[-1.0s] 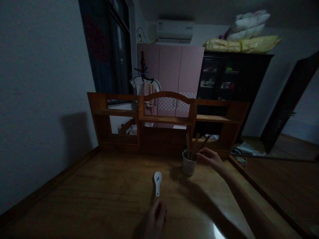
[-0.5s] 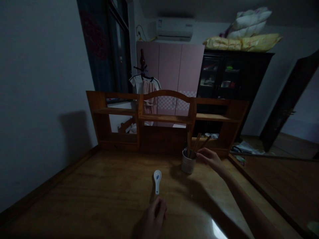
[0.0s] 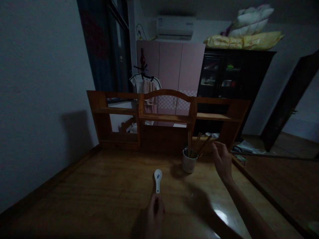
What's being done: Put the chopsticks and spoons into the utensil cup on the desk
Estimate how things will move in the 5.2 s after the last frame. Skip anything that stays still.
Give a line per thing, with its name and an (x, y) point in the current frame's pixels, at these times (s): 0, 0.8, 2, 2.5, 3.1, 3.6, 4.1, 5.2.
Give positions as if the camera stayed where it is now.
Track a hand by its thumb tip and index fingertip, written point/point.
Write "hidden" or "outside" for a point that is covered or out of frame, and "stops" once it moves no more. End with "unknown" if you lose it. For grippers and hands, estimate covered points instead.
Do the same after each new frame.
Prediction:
white ceramic soup spoon: (158, 179) (157, 183) (169, 170) (168, 168) (169, 166) (168, 168) (169, 172) (176, 183)
left hand: (162, 198)/(163, 207) (160, 171)/(157, 171) (163, 164)/(162, 165) (161, 162)/(162, 164) (162, 162)/(163, 162) (161, 163)/(165, 161) (161, 164)/(165, 163) (164, 165)/(168, 164)
right hand: (214, 146)/(213, 144) (179, 181)/(178, 186) (178, 175)/(176, 172) (179, 173)/(175, 173) (179, 172)/(179, 179) (178, 173)/(177, 180) (176, 174)/(177, 182) (177, 173)/(177, 175)

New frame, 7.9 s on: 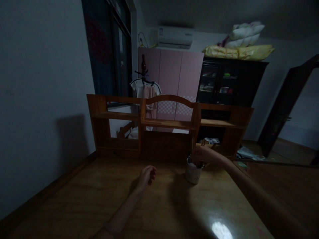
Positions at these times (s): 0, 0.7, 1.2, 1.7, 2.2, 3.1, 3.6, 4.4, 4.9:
left hand: (154, 169)/(155, 171) (154, 165)/(153, 169) (152, 165)/(148, 173) (151, 165)/(147, 174) stops
right hand: (194, 157)/(195, 160) (181, 200)/(180, 201) (181, 195)/(183, 201) (178, 195)/(183, 205) stops

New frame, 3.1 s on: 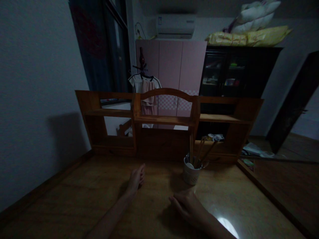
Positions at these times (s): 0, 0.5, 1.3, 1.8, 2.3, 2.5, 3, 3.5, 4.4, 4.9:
right hand: (173, 199)/(178, 211) (172, 199)/(177, 211) (172, 199)/(178, 210) (172, 199)/(178, 210) (172, 199)/(178, 210) (172, 199)/(178, 211) (173, 199)/(177, 211) (184, 190)/(187, 200) (192, 181)/(192, 168) (186, 178)/(192, 165)

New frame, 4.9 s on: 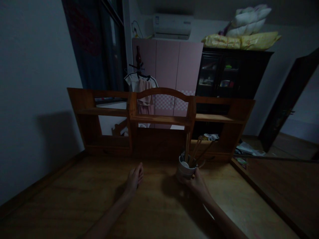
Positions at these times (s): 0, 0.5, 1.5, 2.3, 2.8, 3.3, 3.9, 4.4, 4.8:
white ceramic soup spoon: (185, 165) (173, 176) hidden hidden hidden hidden hidden hidden hidden
perforated metal utensil cup: (186, 171) (178, 179) (174, 183) (173, 181) (173, 180) (171, 180) (167, 183) (169, 178) (169, 178)
bunch of wooden chopsticks and metal spoons: (192, 152) (180, 160) (171, 164) (161, 163) (159, 163) (148, 167) (146, 168) stops
left hand: (143, 164)/(141, 174) (156, 174)/(157, 166) (161, 188)/(168, 181) (162, 185)/(163, 176) (160, 179)/(162, 171) unknown
right hand: (182, 177)/(188, 164) (177, 190)/(179, 173) (174, 194)/(176, 172) (174, 194)/(176, 172) (174, 193)/(177, 172) (173, 192)/(175, 169) (169, 195)/(171, 172) (175, 188)/(175, 169) (180, 188)/(173, 171)

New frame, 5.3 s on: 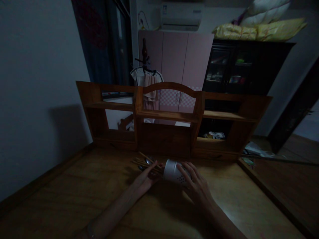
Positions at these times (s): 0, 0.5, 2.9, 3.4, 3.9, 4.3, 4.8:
white ceramic soup spoon: hidden hidden hidden (154, 163) (148, 164) (142, 164) (144, 165)
perforated metal utensil cup: (175, 173) (176, 172) (175, 174) (176, 174) (172, 180) (170, 184) (172, 181)
bunch of wooden chopsticks and metal spoons: (150, 165) (150, 165) (149, 165) (143, 166) (143, 169) (140, 171) (141, 171)
right hand: (186, 181)/(179, 166) (188, 181)/(180, 166) (183, 184)/(178, 167) (183, 184)/(179, 166) (181, 189)/(175, 172) (179, 193)/(172, 175) (180, 190)/(176, 171)

